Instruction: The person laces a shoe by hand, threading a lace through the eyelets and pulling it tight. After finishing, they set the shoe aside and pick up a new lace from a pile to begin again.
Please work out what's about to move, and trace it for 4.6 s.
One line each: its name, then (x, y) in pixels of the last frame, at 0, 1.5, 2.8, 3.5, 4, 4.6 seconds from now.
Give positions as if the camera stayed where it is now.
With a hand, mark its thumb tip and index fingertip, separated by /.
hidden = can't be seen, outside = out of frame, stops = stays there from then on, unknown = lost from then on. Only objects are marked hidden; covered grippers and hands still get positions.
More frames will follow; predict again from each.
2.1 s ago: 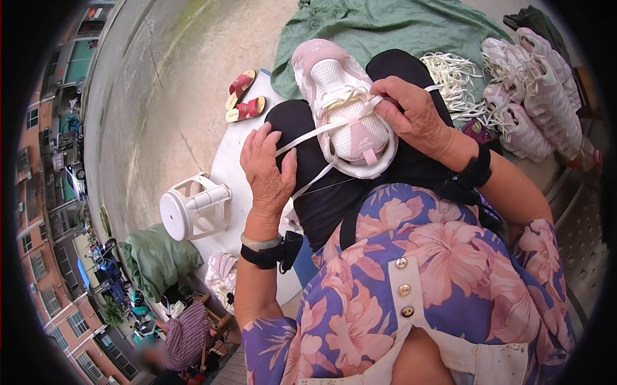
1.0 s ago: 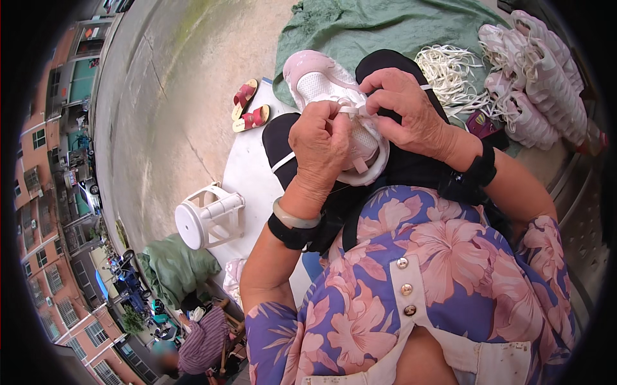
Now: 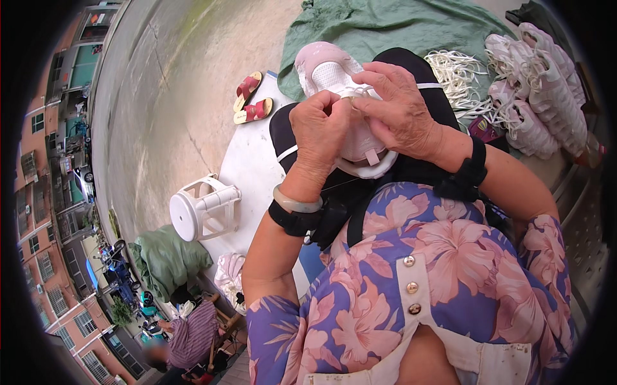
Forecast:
white shoelace: (349, 93) (348, 106) (350, 103) (348, 102) (349, 106) (348, 108)
left hand: (343, 102)/(341, 109) (316, 130)/(313, 120) (275, 166)/(279, 177) (326, 116)/(326, 121) (322, 128)/(320, 141) (323, 130)/(321, 137)
right hand: (374, 117)/(360, 105) (443, 102)/(448, 89) (389, 119)/(377, 84) (374, 101)/(380, 94) (383, 100)/(384, 99) (379, 108)/(390, 110)

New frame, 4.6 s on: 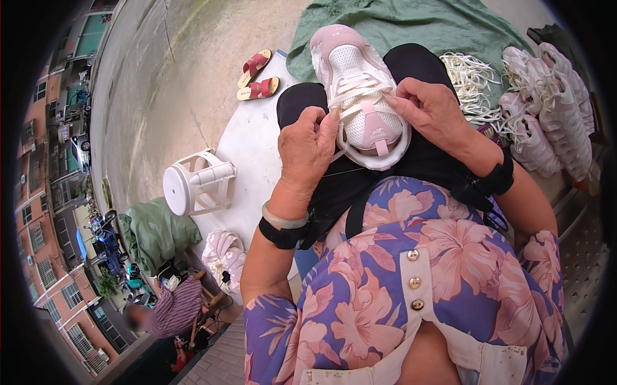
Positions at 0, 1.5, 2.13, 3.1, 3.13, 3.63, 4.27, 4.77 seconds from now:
left hand: (331, 115)/(328, 121) (263, 160)/(260, 153) (195, 174)/(200, 179) (322, 97)/(331, 109) (322, 98)/(331, 110) (320, 104)/(330, 114) (320, 108)/(325, 110) (325, 112)/(329, 114)
right hand: (392, 100)/(403, 104) (467, 111)/(467, 102) (533, 74)/(531, 72) (415, 72)/(405, 79) (416, 73)/(405, 80) (411, 71)/(405, 78) (406, 88)/(408, 93) (404, 90)/(407, 88)

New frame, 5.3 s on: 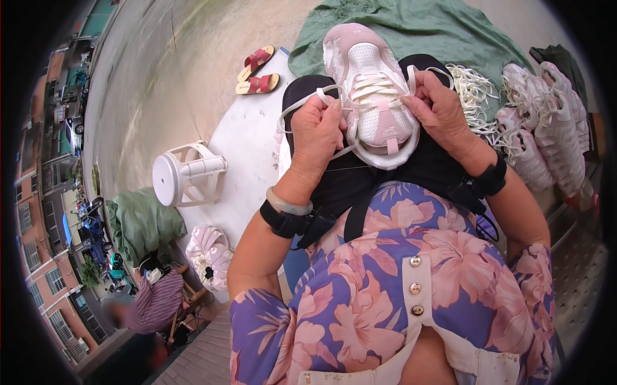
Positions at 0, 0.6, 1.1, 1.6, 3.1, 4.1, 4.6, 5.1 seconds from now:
pink and white shoe upper: (371, 96) (371, 95) (361, 88) (359, 86) (360, 95) (360, 97) (357, 98) (360, 92)
white shoelace: (374, 91) (373, 94) (354, 93) (344, 94) (361, 91) (361, 95) (359, 96) (381, 96)
left hand: (338, 101)/(343, 108) (347, 104)/(341, 111) (353, 129)/(341, 105) (347, 123)/(344, 107) (321, 89)/(319, 89) (325, 90)/(334, 75) (327, 95)/(330, 92) (378, 116)/(377, 107)
right hand: (406, 99)/(414, 93) (416, 119)/(418, 113) (374, 121)/(371, 114) (359, 117)/(359, 108) (433, 136)/(430, 117) (448, 135)/(451, 129) (441, 138)/(443, 119) (400, 127)/(397, 103)

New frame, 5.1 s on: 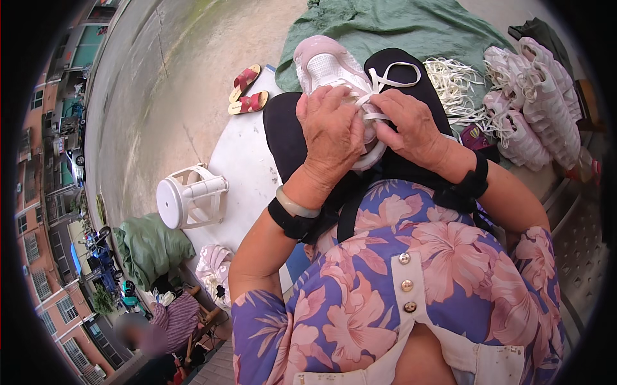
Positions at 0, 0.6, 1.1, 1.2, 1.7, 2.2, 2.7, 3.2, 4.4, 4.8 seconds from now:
white shoelace: (359, 98) (358, 100) (343, 103) (344, 103) (342, 103) (344, 104) (342, 106) (342, 107) (349, 98) (350, 99)
left hand: (359, 118)/(357, 109) (346, 119)/(347, 115) (252, 190)/(248, 186) (266, 174)/(259, 166) (310, 143)/(309, 139) (284, 170)/(282, 167) (268, 166)/(267, 165) (244, 173)/(244, 179) (364, 137)/(358, 109) (365, 142)/(367, 126)
right hand: (381, 124)/(375, 102) (380, 125)/(371, 95) (384, 121)/(380, 93) (383, 107)/(382, 86) (383, 87)/(379, 88) (379, 101)/(379, 95) (433, 117)/(428, 108) (467, 91)/(470, 90) (385, 101)/(382, 104) (383, 113)/(386, 110)

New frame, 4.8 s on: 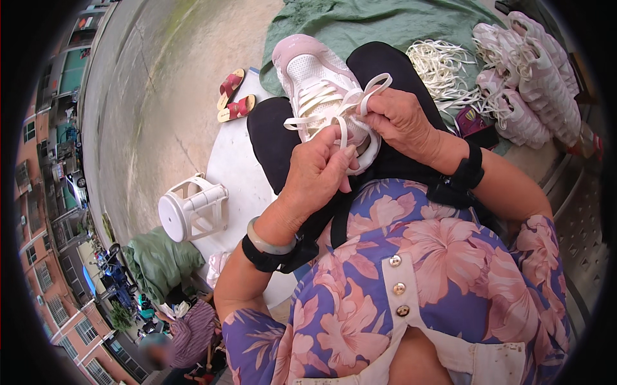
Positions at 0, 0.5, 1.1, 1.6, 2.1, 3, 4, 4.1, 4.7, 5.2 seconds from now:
pink and white shoe upper: (326, 101) (321, 105) (321, 101) (322, 102) (321, 105) (320, 111) (320, 96) (322, 93) (329, 102) (337, 94)
white shoelace: (328, 104) (328, 108) (336, 98) (338, 96) (337, 95) (331, 105) (343, 96) (346, 93) (327, 111) (319, 101)
pink and white shoe upper: hidden hidden (270, 180) (270, 180) (270, 180) (270, 180) (270, 180) (270, 180) (270, 180) (283, 166)
left hand: (348, 149)/(349, 130) (249, 138)/(259, 143) (301, 116)/(299, 120) (299, 112)/(294, 122) (298, 115)/(291, 124) (277, 127)/(279, 130) (369, 122)/(365, 119) (370, 119)/(366, 120) (310, 201)/(310, 208) (267, 178)/(259, 184)
right hand: (365, 114)/(368, 111) (355, 148)/(361, 149) (331, 144)/(330, 146) (331, 137)/(329, 143) (330, 137)/(324, 140) (357, 153)/(363, 161) (378, 98)/(384, 112) (381, 98)/(386, 111) (391, 86)/(387, 107) (406, 90)/(400, 99)

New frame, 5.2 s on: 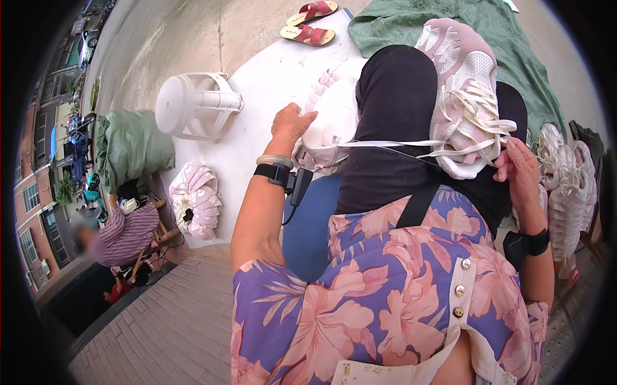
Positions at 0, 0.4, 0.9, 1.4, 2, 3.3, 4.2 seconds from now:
pink and white shoe upper: (465, 98) (462, 97) (456, 84) (449, 80) (461, 111) hidden hidden
pink and white shoe upper: (335, 114) (323, 102) (330, 36) (348, 38) (445, 85) (461, 91) (444, 99)
left hand: (313, 115)/(299, 117) (299, 117)/(299, 117) (268, 54)/(267, 48) (316, 77)/(324, 79) (428, 175)/(423, 128) (444, 110)/(437, 73) (435, 147)/(415, 94)
right hand: (512, 141)/(500, 142) (494, 148)/(494, 135) (495, 119)/(492, 115) (483, 115)/(484, 114) (476, 117)/(481, 116) (489, 135)/(498, 113) (515, 120)/(510, 117)

